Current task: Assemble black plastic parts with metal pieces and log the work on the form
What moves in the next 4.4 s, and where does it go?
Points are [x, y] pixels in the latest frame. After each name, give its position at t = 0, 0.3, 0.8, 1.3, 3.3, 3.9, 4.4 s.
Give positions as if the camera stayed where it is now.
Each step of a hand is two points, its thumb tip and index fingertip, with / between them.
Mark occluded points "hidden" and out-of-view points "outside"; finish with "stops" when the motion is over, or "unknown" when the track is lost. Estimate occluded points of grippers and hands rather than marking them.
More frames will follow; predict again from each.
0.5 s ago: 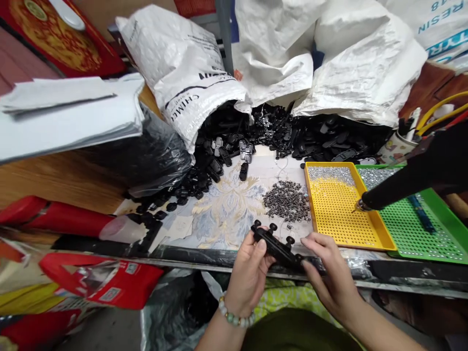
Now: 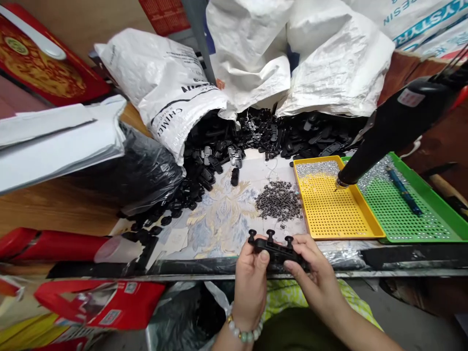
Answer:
black plastic toy vehicle body: [278, 253] [282, 247] [304, 250] [306, 250] hidden [294, 250] [279, 252]
black electric screwdriver: [399, 122] [399, 122] [464, 153] [451, 151] [413, 136] stops
blue pen: [403, 191] [403, 191] hidden hidden [438, 114] hidden hidden
left hand: [267, 250]/[266, 241] [283, 247]/[278, 235] [307, 243]/[305, 240] [312, 245]/[304, 236] unknown
right hand: [287, 261]/[286, 259] [313, 258]/[307, 247] [407, 163]/[405, 153] [402, 163]/[400, 153] [429, 137]/[418, 125] [349, 216]/[338, 196] [386, 205]/[399, 184]

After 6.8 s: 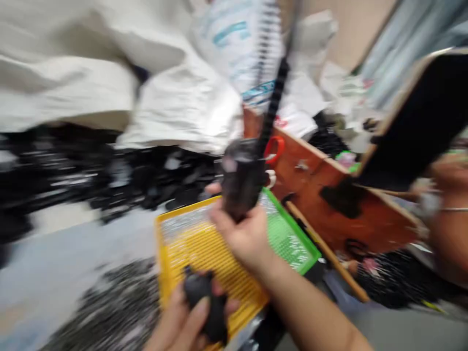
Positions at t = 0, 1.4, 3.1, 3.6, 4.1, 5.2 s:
black plastic toy vehicle body: hidden [207, 317] [198, 304] [200, 305] [195, 314] [85, 291]
black electric screwdriver: [243, 178] [193, 208] [205, 247] [186, 262] [179, 270] [189, 213]
right hand: [195, 217]/[208, 190] [157, 243]/[162, 218] [186, 274]/[187, 233] [158, 303]/[171, 253] [160, 321]/[156, 269] [158, 242]/[164, 223]

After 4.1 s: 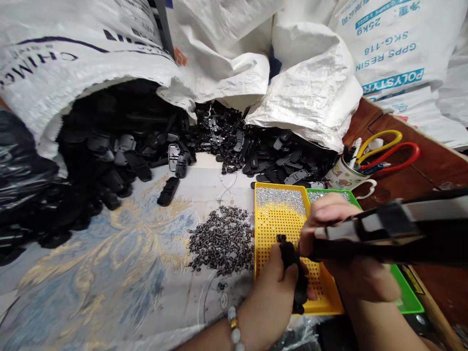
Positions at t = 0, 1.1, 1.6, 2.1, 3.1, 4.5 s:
black plastic toy vehicle body: [293, 272] [243, 210] [245, 209] [273, 231] stops
black electric screwdriver: [395, 234] [330, 190] [326, 192] [421, 233] [432, 234] [443, 237]
left hand: [302, 262]/[302, 253] [254, 216]/[250, 198] [255, 217]/[247, 194] [262, 214]/[283, 214] [289, 240]/[288, 219] [282, 232]/[279, 214]
right hand: [357, 262]/[322, 221] [294, 202]/[297, 190] [289, 205]/[292, 194] outside/[401, 201] [444, 242]/[383, 208] [361, 253]/[332, 211]

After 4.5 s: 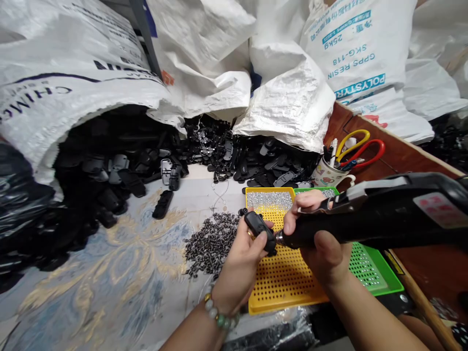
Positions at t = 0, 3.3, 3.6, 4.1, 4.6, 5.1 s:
black plastic toy vehicle body: [260, 231] hidden [266, 239] [269, 241] [223, 211] [221, 211]
black electric screwdriver: [373, 216] hidden [363, 180] [382, 213] [313, 178] [289, 182]

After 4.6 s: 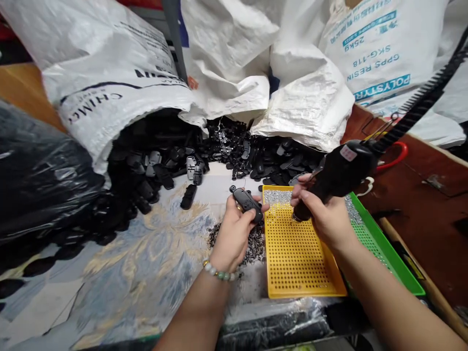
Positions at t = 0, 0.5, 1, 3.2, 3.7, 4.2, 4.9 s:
black plastic toy vehicle body: [247, 204] [245, 204] [246, 205] [281, 230] [281, 229] [251, 208] [268, 340]
black electric screwdriver: [335, 176] [310, 180] [308, 183] [385, 222] [382, 170] [345, 163] [425, 253]
left hand: [256, 208]/[249, 195] [239, 196]/[247, 194] [227, 195]/[248, 192] [280, 217]/[287, 218] [270, 213]/[286, 213] [258, 206]/[253, 197] [238, 336]/[258, 291]
right hand: [301, 192]/[301, 182] [285, 189]/[285, 182] [281, 192]/[282, 187] [315, 230]/[303, 204] [333, 181]/[331, 171] [319, 182]/[329, 166] outside/[386, 337]

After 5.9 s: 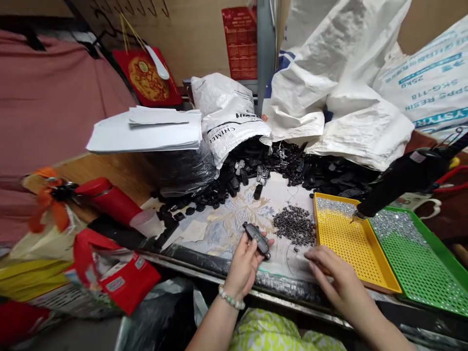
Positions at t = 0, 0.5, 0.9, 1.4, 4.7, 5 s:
black plastic toy vehicle body: [257, 239] [261, 241] [244, 238] [260, 238] hidden [347, 277]
black electric screwdriver: [399, 181] [399, 181] [399, 181] [399, 181] hidden outside
small black plastic cap: hidden hidden hidden [272, 230] hidden [343, 273]
left hand: [259, 239]/[258, 229] [259, 243]/[261, 230] [238, 238]/[242, 224] [264, 242]/[257, 223] unknown
right hand: [314, 267]/[307, 261] [286, 182]/[282, 184] [211, 208]/[214, 209] [274, 233]/[269, 222] unknown

